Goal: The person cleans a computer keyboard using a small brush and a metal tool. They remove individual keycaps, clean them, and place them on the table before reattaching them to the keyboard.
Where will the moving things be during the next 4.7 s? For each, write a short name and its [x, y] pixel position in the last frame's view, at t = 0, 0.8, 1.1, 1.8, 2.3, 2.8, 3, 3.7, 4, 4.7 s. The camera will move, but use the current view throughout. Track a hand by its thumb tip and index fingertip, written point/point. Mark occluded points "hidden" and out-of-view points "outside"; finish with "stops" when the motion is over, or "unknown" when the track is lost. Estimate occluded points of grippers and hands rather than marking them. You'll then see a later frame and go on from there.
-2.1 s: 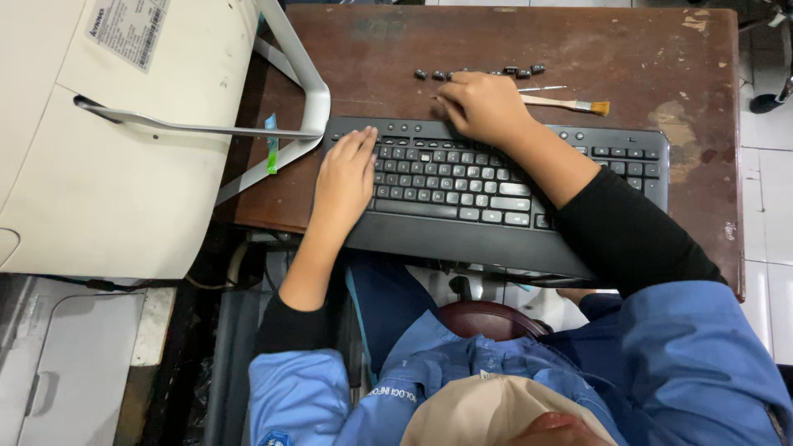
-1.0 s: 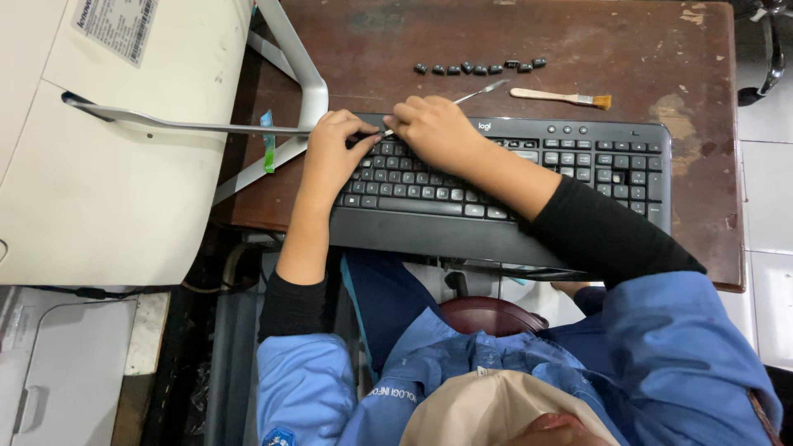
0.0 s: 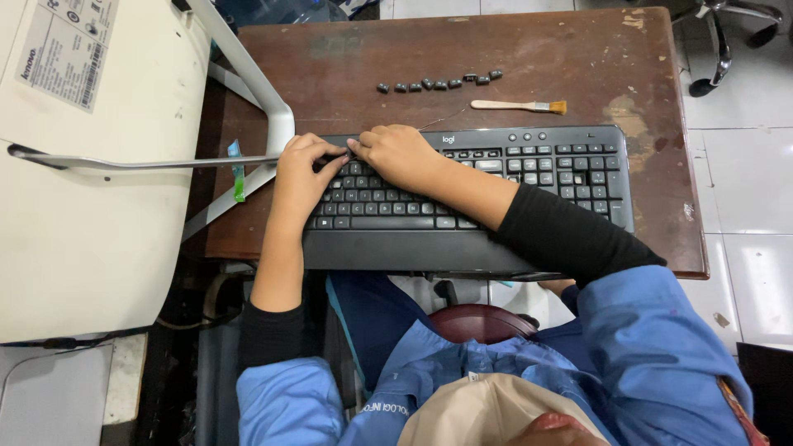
metal prying tool: [409, 131] [417, 137] [493, 52] [510, 94] [520, 149] [524, 158] [522, 162] [509, 168] [520, 164] [532, 161]
black keycap: [343, 152] [346, 148] [356, 124] [373, 90] stops
left hand: [346, 160]/[345, 151] [343, 159]/[344, 145] [367, 135]/[357, 122] [377, 99]/[371, 60] [412, 168]/[406, 131] [418, 191]/[414, 163] stops
right hand: [364, 153]/[360, 148] [357, 147]/[360, 148] [457, 47]/[433, 34] [468, 109]/[443, 95] [479, 168]/[458, 157] [489, 167]/[475, 160] [487, 169]/[476, 156] [486, 171]/[477, 162] [489, 170]/[478, 162] [480, 158]/[483, 160]

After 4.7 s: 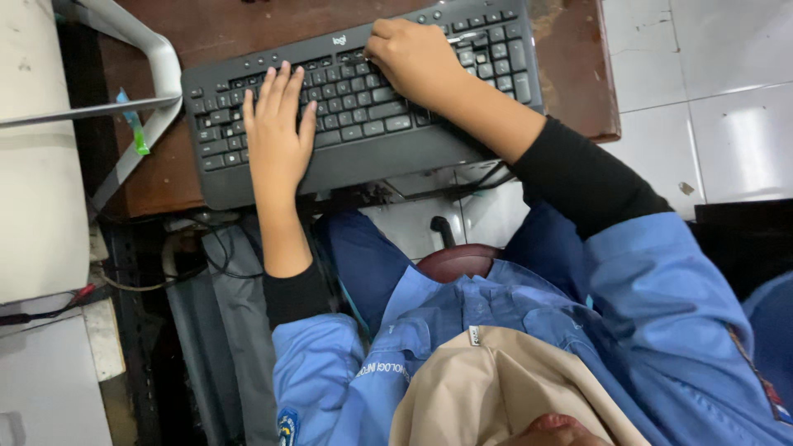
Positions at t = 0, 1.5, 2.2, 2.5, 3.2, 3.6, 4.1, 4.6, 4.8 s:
metal prying tool: [428, 46] [280, 46] [282, 13] outside outside outside [243, 61] stops
black keycap: hidden [215, 84] [193, 66] [204, 9] outside outside stops
left hand: [312, 103]/[302, 71] [217, 87]/[215, 80] [200, 69]/[196, 65] [214, 17]/[206, 12] [229, 10]/outside [207, 11]/outside [196, 90]/[188, 76] [197, 98]/[193, 88] [192, 96]/[191, 91]
right hand: [371, 54]/[376, 56] [241, 72]/[250, 73] [219, 29]/[238, 19] outside outside outside [217, 79]/[213, 73] [217, 85]/[219, 89] [221, 85]/[220, 86]

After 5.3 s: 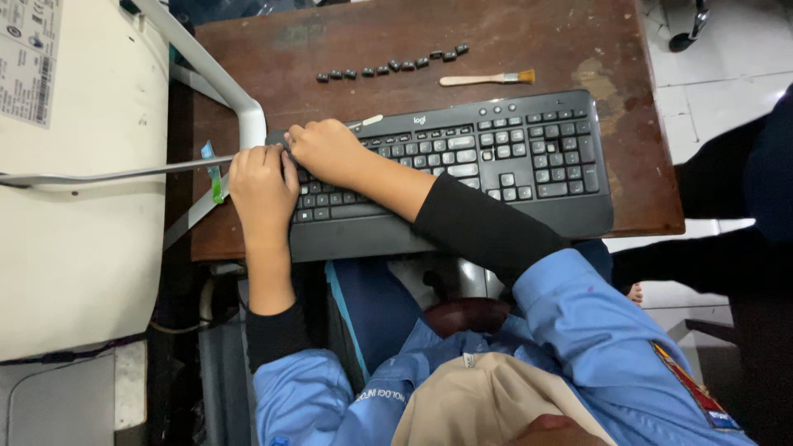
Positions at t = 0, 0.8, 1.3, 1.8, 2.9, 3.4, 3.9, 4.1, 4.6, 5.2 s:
metal prying tool: [330, 134] [332, 137] [422, 94] [533, 30] [477, 73] [568, 28] [554, 60] stops
small wooden-handled brush: [487, 78] [487, 78] [487, 78] [487, 78] [487, 78] [487, 78] [487, 78] [482, 87] [450, 91] [422, 110]
black keycap: hidden [280, 144] [284, 134] [300, 77] hidden hidden hidden hidden [307, 81] [307, 81]
left hand: [283, 155]/[280, 151] [280, 158]/[282, 148] [294, 139]/[284, 129] [305, 85]/[303, 74] [316, 80]/[305, 54] [327, 75]/[316, 51] [328, 77]/[321, 54] [336, 88]/[328, 70] [393, 211]/[382, 179] [392, 210]/[381, 179]
right hand: [303, 147]/[302, 147] [301, 147]/[293, 140] [374, 102]/[363, 90] [476, 8]/[466, 9] [443, 80]/[436, 74] [530, 20]/[515, 4] [519, 44]/[517, 35] [490, 79]/[491, 65] [454, 88]/[455, 74] [468, 107]/[461, 111]

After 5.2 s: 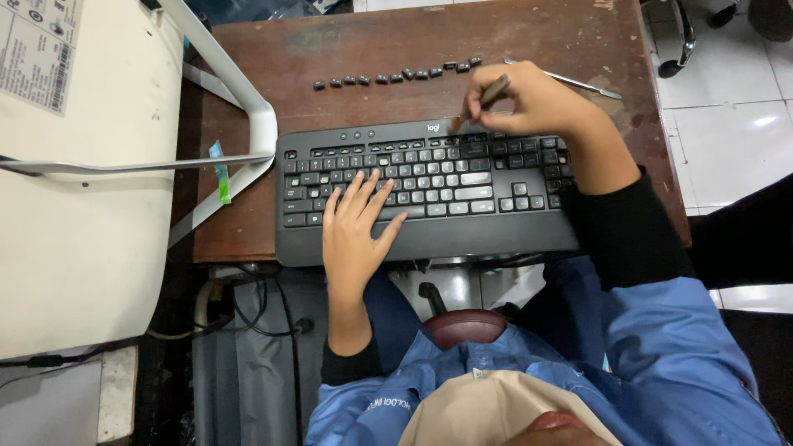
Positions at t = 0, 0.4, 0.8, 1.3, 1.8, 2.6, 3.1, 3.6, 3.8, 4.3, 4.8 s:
small wooden-handled brush: hidden hidden [521, 93] hidden [477, 103] [442, 137] [614, 218] [591, 240] [595, 224] [577, 193] [583, 202]
right hand: [483, 116]/[476, 119] [478, 124]/[472, 127] [488, 116]/[478, 115] [487, 115]/[481, 115] [461, 134]/[457, 137] [429, 140]/[426, 135] [457, 169]/[446, 161] [446, 191]/[440, 168] stops

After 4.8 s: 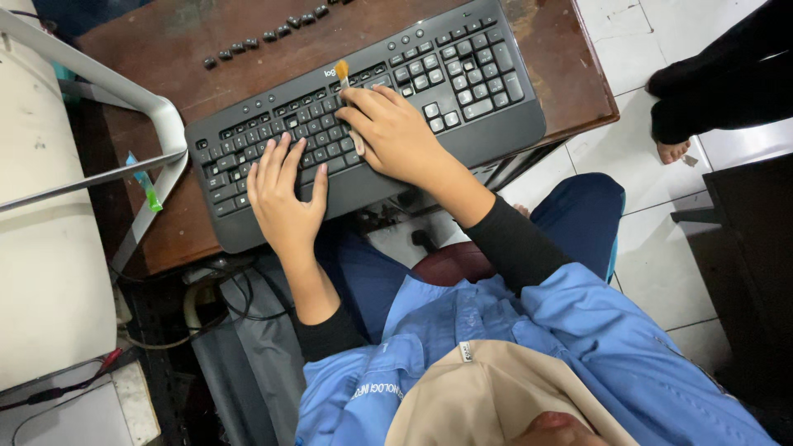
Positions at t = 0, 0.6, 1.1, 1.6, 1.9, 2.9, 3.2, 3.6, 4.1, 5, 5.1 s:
small wooden-handled brush: [351, 108] [342, 119] [270, 107] [242, 98] [224, 93] [183, 123] [196, 108] [262, 47] [280, 85] outside outside
left hand: [325, 166]/[304, 141] [324, 170]/[303, 144] [320, 170]/[301, 144] [319, 170]/[301, 145] [322, 171]/[302, 143] [322, 175]/[299, 141] [326, 175]/[303, 142] [323, 173]/[300, 140] [324, 173]/[301, 139] [317, 129]/[298, 116] [320, 91]/[305, 88]
right hand: [352, 133]/[340, 112] [353, 139]/[339, 117] [289, 96]/[291, 96] [265, 91]/[269, 88] [258, 90]/[254, 84] [212, 113]/[216, 113] [220, 110]/[221, 110] [300, 64]/[296, 48] [284, 96]/[279, 87] [384, 2]/outside [390, 4]/outside

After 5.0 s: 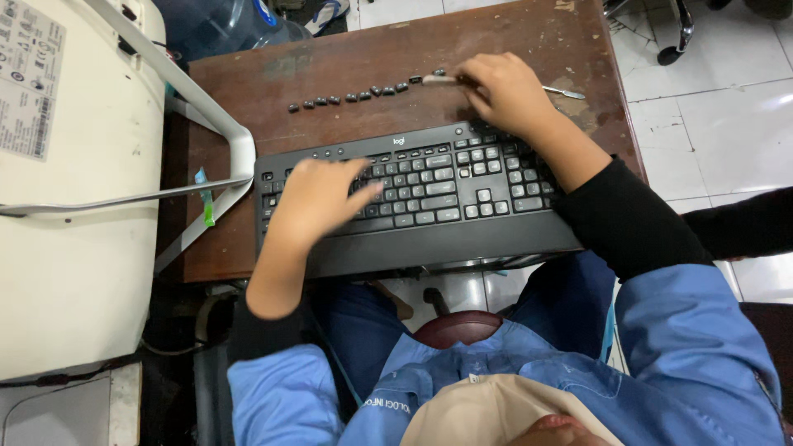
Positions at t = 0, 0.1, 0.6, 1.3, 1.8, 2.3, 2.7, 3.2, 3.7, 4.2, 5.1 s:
small wooden-handled brush: [466, 81] [467, 83] [468, 100] [474, 85] [458, 101] [458, 101] [458, 101] [458, 101] [458, 101] hidden hidden
black keycap: [439, 72] [439, 72] [439, 72] [439, 72] [439, 72] [439, 72] [439, 72] [439, 72] [439, 72] [427, 85] [407, 91]
left hand: [381, 187]/[364, 169] [391, 154]/[376, 147] [401, 140]/[392, 143] [396, 138]/[396, 137] [422, 132]/[422, 123] [424, 109]/[419, 82] [427, 85]/[438, 65] [413, 68]/[432, 46] [361, 79]/[376, 78] [392, 98]/[393, 90] [398, 102]/[388, 77]
right hand: [465, 91]/[458, 80] [469, 94]/[467, 83] [461, 108]/[465, 99] [474, 93]/[477, 84] [475, 70]/[460, 65] [488, 56]/[472, 49] [516, 57]/[488, 41] [450, 88]/[455, 55] [456, 58]/[446, 58] [433, 102]/[412, 72] [416, 94]/[408, 80]

